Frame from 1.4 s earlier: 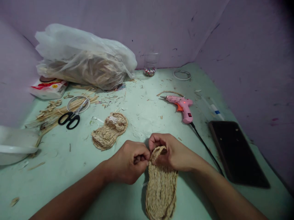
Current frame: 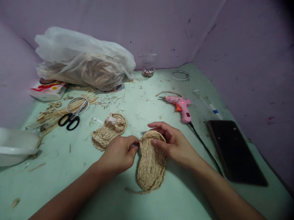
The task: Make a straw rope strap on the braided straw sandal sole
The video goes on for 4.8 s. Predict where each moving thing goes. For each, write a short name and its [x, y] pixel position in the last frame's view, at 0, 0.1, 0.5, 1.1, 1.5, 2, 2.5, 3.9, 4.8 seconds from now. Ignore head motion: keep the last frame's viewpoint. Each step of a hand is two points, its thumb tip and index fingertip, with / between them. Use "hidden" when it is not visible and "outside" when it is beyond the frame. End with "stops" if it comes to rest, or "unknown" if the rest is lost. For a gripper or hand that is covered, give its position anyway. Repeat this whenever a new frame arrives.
braided straw sandal sole: [152, 161] [152, 162] [150, 161] [151, 161] [149, 155] [149, 158] [147, 156] [138, 144] [138, 148]
pink hot glue gun: [181, 105] [181, 105] [181, 105] [181, 105] [181, 105] [181, 105] [181, 105] [193, 98] [169, 154]
left hand: [137, 147]/[140, 150] [135, 143]/[137, 141] [140, 141]/[140, 142] [142, 140]/[138, 138] [144, 144]/[142, 146] [145, 146]/[142, 146] [145, 144]/[142, 146] [135, 136]/[134, 141] [134, 137]/[134, 142]
right hand: [150, 142]/[148, 128] [151, 142]/[149, 126] [148, 140]/[148, 125] [150, 139]/[149, 126] [151, 137]/[152, 127] [147, 143]/[150, 135] [147, 141]/[151, 133] [182, 115]/[182, 112] [164, 163]/[157, 151]

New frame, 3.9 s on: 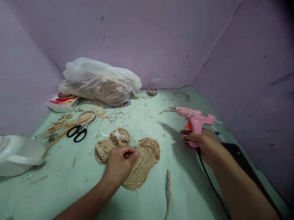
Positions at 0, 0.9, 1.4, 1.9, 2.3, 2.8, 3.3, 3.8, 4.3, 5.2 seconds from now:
braided straw sandal sole: [143, 162] [142, 166] [143, 166] [143, 166] [143, 166] [143, 167] [144, 167] [147, 169] [148, 170] [152, 164]
pink hot glue gun: [196, 120] [173, 176] [176, 177] [176, 177] [175, 177] [175, 176] [175, 175] [198, 146] [182, 137] [182, 137]
left hand: [140, 153]/[139, 159] [139, 154]/[138, 160] [139, 155]/[139, 159] [139, 155]/[139, 159] [140, 155]/[139, 160] [141, 156]/[140, 160] [142, 156]/[141, 161] [142, 159]/[135, 172] [140, 159]/[137, 159] [148, 169]/[143, 157]
right hand: [186, 134]/[185, 132] [169, 186]/[162, 171] [170, 185]/[164, 171] [171, 185]/[166, 174] [171, 186]/[166, 176] [171, 185]/[165, 174] [171, 184]/[167, 178] [188, 156]/[186, 160] [178, 148]/[178, 150] [156, 168]/[162, 169]

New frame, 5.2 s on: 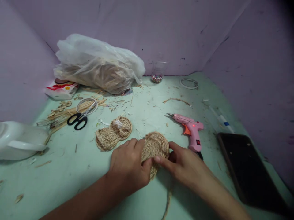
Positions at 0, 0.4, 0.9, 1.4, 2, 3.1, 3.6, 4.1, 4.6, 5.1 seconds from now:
braided straw sandal sole: [153, 153] [156, 160] [155, 162] [156, 160] [157, 158] [158, 159] [152, 169] [151, 167] [151, 176] [149, 179]
left hand: [150, 158]/[145, 146] [146, 148]/[147, 149] [144, 149]/[147, 149] [145, 148]/[149, 148] [147, 149]/[153, 152] [148, 151]/[152, 157] [142, 142]/[148, 143] [150, 155]/[151, 157] [148, 146]/[147, 150] [151, 149]/[146, 154]
right hand: [158, 157]/[164, 158] [162, 139]/[161, 137] [150, 149]/[156, 141] [153, 147]/[159, 139] [154, 146]/[161, 138] [154, 146]/[160, 138] [154, 152]/[156, 139] [153, 151]/[153, 137] [153, 151]/[152, 145] [152, 153]/[151, 146]

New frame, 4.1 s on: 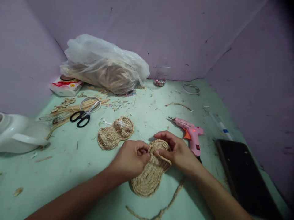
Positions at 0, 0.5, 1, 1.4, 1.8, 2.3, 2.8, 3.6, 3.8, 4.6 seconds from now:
braided straw sandal sole: [152, 169] [151, 177] [149, 179] [149, 178] [149, 178] [149, 176] [149, 175] [154, 171] stops
long piece of straw rope: [163, 211] [163, 211] [163, 211] [163, 211] [163, 211] [163, 211] [163, 211] [164, 219] [158, 213] [165, 149]
left hand: [151, 156]/[152, 158] [150, 147]/[149, 151] [153, 150]/[148, 155] [149, 148]/[149, 151] [146, 149]/[150, 151] [139, 149]/[142, 152] [143, 152]/[143, 155] [139, 143]/[134, 152] [137, 146]/[136, 147] [157, 148]/[158, 149]
right hand: [154, 152]/[155, 138] [155, 153]/[153, 146] [153, 155]/[153, 148] [152, 151]/[151, 145] [153, 151]/[149, 146] [177, 138]/[171, 132] [168, 168]/[168, 156] [191, 195]/[179, 195] [189, 194]/[177, 196] [172, 158]/[169, 154]

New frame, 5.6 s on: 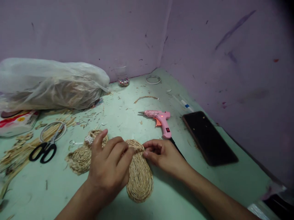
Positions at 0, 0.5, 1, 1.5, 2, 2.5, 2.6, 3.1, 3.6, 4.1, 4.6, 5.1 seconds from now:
long piece of straw rope: [137, 150] [139, 151] [139, 154] [101, 178] [93, 185] [89, 181] [93, 180] [90, 183] [93, 184] [94, 181] [97, 180] [98, 181]
left hand: [126, 154]/[135, 152] [135, 161]/[138, 158] [137, 164]/[141, 159] [137, 161]/[141, 156] [139, 164]/[140, 158] [135, 161]/[139, 155] [135, 160]/[139, 155] [137, 163]/[140, 159] [136, 166]/[141, 160] [134, 162]/[139, 159] [135, 160]/[141, 152] [136, 158]/[141, 158]
right hand: [144, 153]/[140, 149] [145, 153]/[140, 148] [145, 153]/[139, 149] [145, 154]/[140, 150] [143, 155]/[139, 151] [143, 158]/[138, 150] [143, 158]/[138, 150] [144, 157]/[139, 148] [143, 158]/[138, 148] [141, 158]/[141, 159] [146, 158]/[142, 156] [146, 157]/[144, 156]

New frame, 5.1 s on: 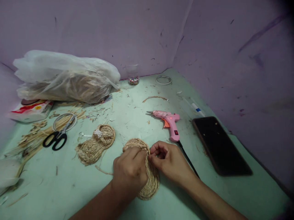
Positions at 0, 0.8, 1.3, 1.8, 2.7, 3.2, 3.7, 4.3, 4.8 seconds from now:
braided straw sandal sole: [146, 169] [146, 169] [146, 169] [146, 169] [146, 169] [146, 169] [146, 169] [146, 169] [132, 173]
long piece of straw rope: [106, 173] [108, 168] [107, 170] [108, 170] [108, 172] [114, 157] [124, 168] [134, 157] [132, 148]
left hand: [142, 156]/[148, 157] [144, 153]/[148, 155] [142, 154]/[148, 153] [143, 153]/[148, 155] [141, 159]/[149, 151] [142, 173]/[151, 142] [105, 135]/[110, 130] [115, 153]/[120, 157] [123, 144]/[132, 142]
right hand: [152, 157]/[150, 156] [152, 154]/[146, 154] [153, 154]/[151, 157] [152, 154]/[149, 155] [159, 158]/[151, 150] [156, 152]/[155, 155] [157, 157]/[155, 155] [155, 158]/[157, 159] [133, 159]/[130, 145]

